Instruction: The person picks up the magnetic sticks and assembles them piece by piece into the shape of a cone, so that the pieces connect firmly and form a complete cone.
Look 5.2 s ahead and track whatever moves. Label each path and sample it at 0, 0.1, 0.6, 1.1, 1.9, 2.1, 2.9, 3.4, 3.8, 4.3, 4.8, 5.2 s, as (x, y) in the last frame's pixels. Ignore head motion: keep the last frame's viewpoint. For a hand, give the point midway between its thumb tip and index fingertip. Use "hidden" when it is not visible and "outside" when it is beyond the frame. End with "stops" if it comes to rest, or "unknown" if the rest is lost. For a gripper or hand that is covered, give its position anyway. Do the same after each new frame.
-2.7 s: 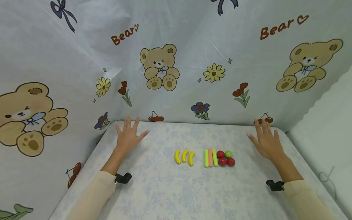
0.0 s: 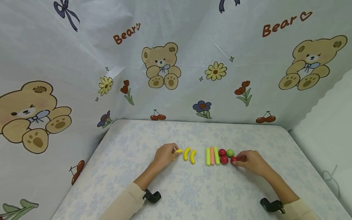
curved yellow magnetic stick: (175, 154) (175, 154) (173, 160) (175, 165) (182, 169) (182, 169) (183, 173) (184, 179) (184, 183) stops
red magnetic ball: (234, 160) (235, 160) (237, 161) (220, 163) (197, 160) (195, 161) (194, 165) (193, 169) (190, 171) stops
left hand: (182, 153) (181, 153) (180, 158) (182, 163) (188, 166) (188, 167) (191, 170) (190, 176) (189, 179) (189, 174) stops
right hand: (238, 164) (239, 163) (241, 164) (224, 166) (200, 163) (197, 164) (197, 167) (196, 172) (193, 173) (192, 173) (196, 168) (198, 157)

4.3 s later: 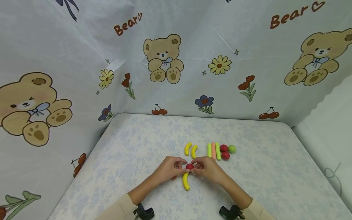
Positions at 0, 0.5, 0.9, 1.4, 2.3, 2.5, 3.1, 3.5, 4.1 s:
curved yellow magnetic stick: (194, 152) (194, 152) (194, 152) (193, 153) (195, 153) (196, 153) (199, 157) (201, 164) (200, 167)
right hand: (193, 169) (197, 163) (200, 153) (197, 153) (197, 157) (198, 156) (200, 160) (203, 167) (201, 171)

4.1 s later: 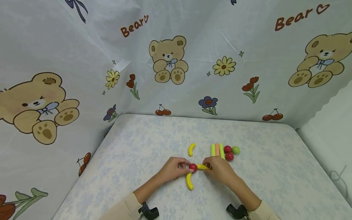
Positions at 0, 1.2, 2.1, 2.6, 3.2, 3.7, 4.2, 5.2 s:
curved yellow magnetic stick: (189, 181) (191, 186) stops
curved yellow magnetic stick: (204, 167) (199, 166) (194, 166) stops
red magnetic ball: (193, 167) (189, 171) (186, 175) stops
green magnetic ball: (236, 150) (236, 150) (236, 150) (236, 150) (236, 150) (235, 150) (236, 147) (214, 156)
right hand: (205, 171) (205, 170) (205, 162) (223, 147) (240, 146) (238, 150) (238, 148) (217, 157)

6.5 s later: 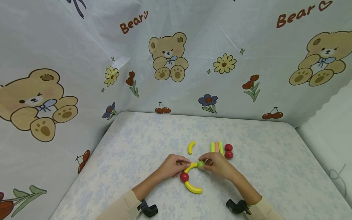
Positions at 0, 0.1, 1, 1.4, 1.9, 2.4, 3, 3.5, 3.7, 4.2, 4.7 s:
curved yellow magnetic stick: (190, 147) (190, 147) (190, 147) (190, 147) (191, 148) (193, 149) (197, 147) (206, 154) (208, 158) (207, 166) (207, 166)
right hand: (203, 165) (203, 165) (203, 159) (196, 150) (194, 150) (195, 152) (200, 149) (208, 157) (210, 161) (210, 170) (208, 169)

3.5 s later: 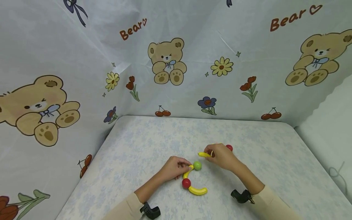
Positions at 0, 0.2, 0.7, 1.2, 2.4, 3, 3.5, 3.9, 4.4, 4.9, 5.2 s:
curved yellow magnetic stick: (197, 193) (197, 193) (198, 191) (199, 190) (199, 189) (205, 187) (211, 180) (211, 178) (211, 177) stops
curved yellow magnetic stick: (187, 172) (187, 172) (187, 171) (187, 171) (187, 170) (185, 179) (192, 189) (196, 192) stops
curved yellow magnetic stick: (206, 155) (208, 159) (208, 166) (207, 167) (208, 168) (202, 166) (194, 166) (192, 168) (192, 168) (189, 169) (188, 168)
red magnetic ball: (186, 183) (186, 183) (186, 182) (187, 182) (188, 183) (193, 189) (205, 191) (209, 189) stops
green magnetic ball: (197, 166) (197, 166) (197, 164) (196, 164) (196, 163) (190, 167) (186, 175) (186, 179) stops
left hand: (194, 169) (194, 168) (194, 168) (194, 166) (206, 163) (200, 164) (194, 167) stops
right hand: (208, 158) (210, 162) (211, 170) (209, 170) (204, 193) (207, 189) (208, 182) (206, 180) (206, 179) (207, 179) (210, 172)

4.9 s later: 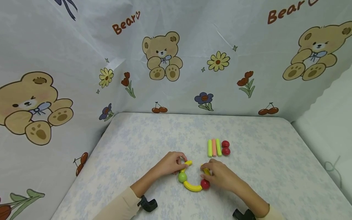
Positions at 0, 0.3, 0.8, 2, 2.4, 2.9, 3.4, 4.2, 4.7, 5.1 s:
red magnetic ball: (226, 151) (226, 151) (226, 151) (226, 153) (224, 150) (214, 152) (208, 155) (196, 161) stops
right hand: (203, 175) (206, 169) (223, 148) (227, 156) (225, 153) (215, 155) (211, 158) (198, 163) stops

